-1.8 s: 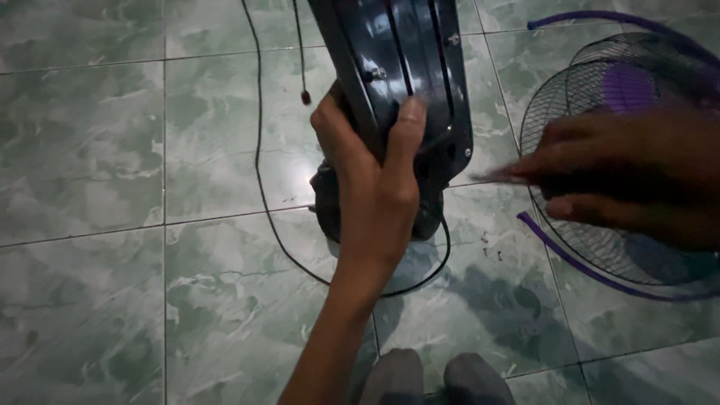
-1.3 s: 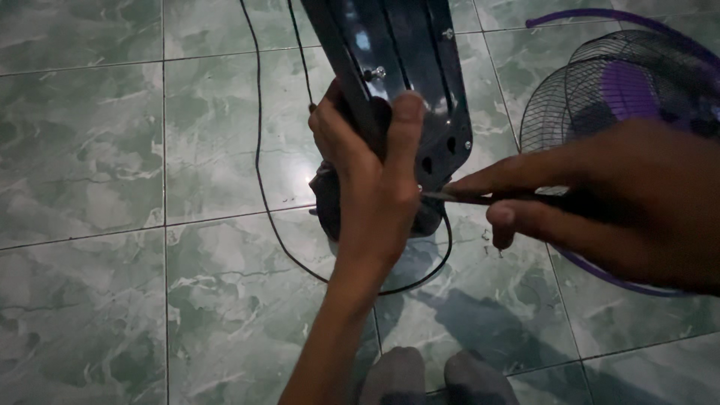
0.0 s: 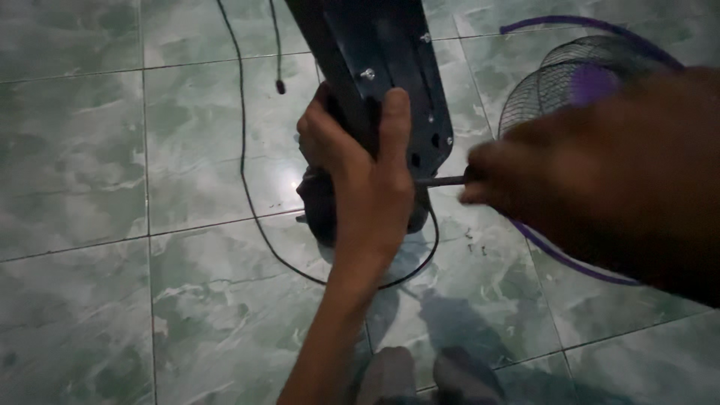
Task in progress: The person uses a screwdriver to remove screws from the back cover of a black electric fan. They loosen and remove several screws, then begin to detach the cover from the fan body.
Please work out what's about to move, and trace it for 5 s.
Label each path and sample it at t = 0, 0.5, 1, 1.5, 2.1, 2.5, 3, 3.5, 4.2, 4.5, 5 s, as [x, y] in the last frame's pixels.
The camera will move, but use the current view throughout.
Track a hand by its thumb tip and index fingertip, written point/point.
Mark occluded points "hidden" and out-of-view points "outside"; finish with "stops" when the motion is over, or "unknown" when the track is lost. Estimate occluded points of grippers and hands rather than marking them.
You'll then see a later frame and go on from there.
black electric fan body: [380, 99] [384, 100] [378, 101] [384, 95] [376, 75] [390, 64] [400, 93] [413, 87] [405, 85] [397, 87] [397, 96]
black-handled screwdriver: [472, 178] [482, 176] [470, 188] [487, 181] [514, 147] [440, 196] [438, 238] [516, 281] [528, 183] [523, 184] [513, 170]
small silver screw: [449, 141] [454, 139] [447, 145] [455, 135] [454, 131] [465, 122] [457, 143] [475, 143] [462, 159] [456, 162] [455, 163]
left hand: [404, 104]/[335, 84] [404, 104]/[344, 84] [403, 107]/[338, 90] [399, 108]/[340, 91] [388, 98]/[349, 94] [375, 82]/[353, 91] [376, 82]/[360, 90] [386, 91]/[372, 86] [438, 116]/[367, 81] [429, 110]/[369, 83] [426, 104]/[365, 76]
right hand: [494, 218]/[495, 188] [486, 210]/[450, 169] [489, 225]/[465, 179] [487, 221]/[415, 173] [481, 185]/[492, 165] [440, 221]/[435, 174] [440, 224]/[414, 190] [496, 286]/[502, 276] [522, 193]/[502, 167] [528, 173]/[512, 179] [510, 161]/[503, 157]

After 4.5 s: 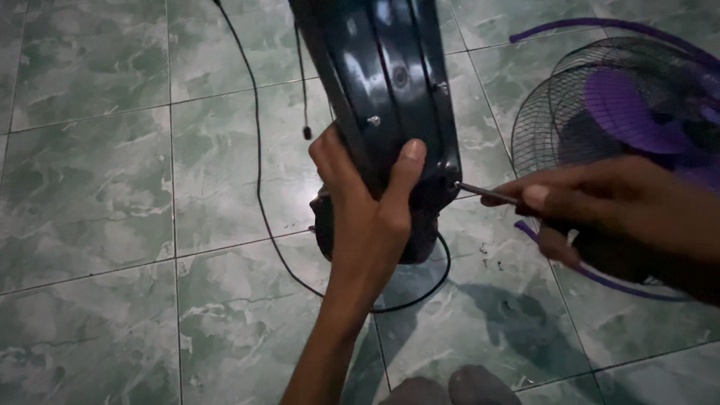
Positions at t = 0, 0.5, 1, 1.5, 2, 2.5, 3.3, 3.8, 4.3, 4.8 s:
black electric fan body: [386, 121] [385, 132] [369, 129] [373, 120] [367, 123] [373, 120] [363, 117] [356, 119] [359, 103] [365, 107]
black-handled screwdriver: [526, 206] [514, 194] [503, 195] [502, 184] [509, 183] [507, 172] [509, 174] [511, 179] [499, 186] [503, 164]
left hand: [416, 146]/[360, 116] [412, 141]/[355, 111] [386, 134]/[345, 121] [384, 124]/[348, 114] [382, 129]/[344, 116] [386, 129]/[348, 119] [386, 125]/[340, 115] [382, 129]/[338, 117] [387, 133]/[348, 123] [390, 137]/[342, 121]
right hand: [531, 196]/[516, 200] [510, 186]/[504, 180] [530, 218]/[535, 196] [503, 221]/[521, 185] [520, 215]/[521, 172] [509, 188]/[516, 157] [526, 219]/[463, 149] [541, 209]/[499, 134] [517, 209]/[433, 170] [473, 202]/[452, 175]

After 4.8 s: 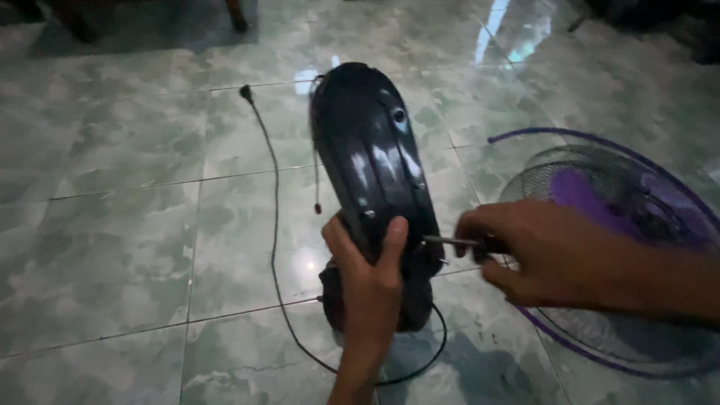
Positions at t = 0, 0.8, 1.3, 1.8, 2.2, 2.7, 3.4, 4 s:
black-handled screwdriver: [484, 244] [517, 339] [500, 293] [475, 285] [461, 282] [467, 267] [455, 266] [457, 265]
left hand: [397, 221]/[358, 206] [403, 213]/[369, 203] [394, 210]/[371, 200] [395, 213]/[368, 202] [392, 211]/[366, 203] stops
right hand: [462, 274]/[446, 252] [515, 358]/[519, 346] [488, 318]/[466, 282] [467, 295]/[449, 277] [445, 262]/[441, 276] [472, 319]/[474, 265] [481, 292]/[456, 246] [480, 286]/[483, 266]

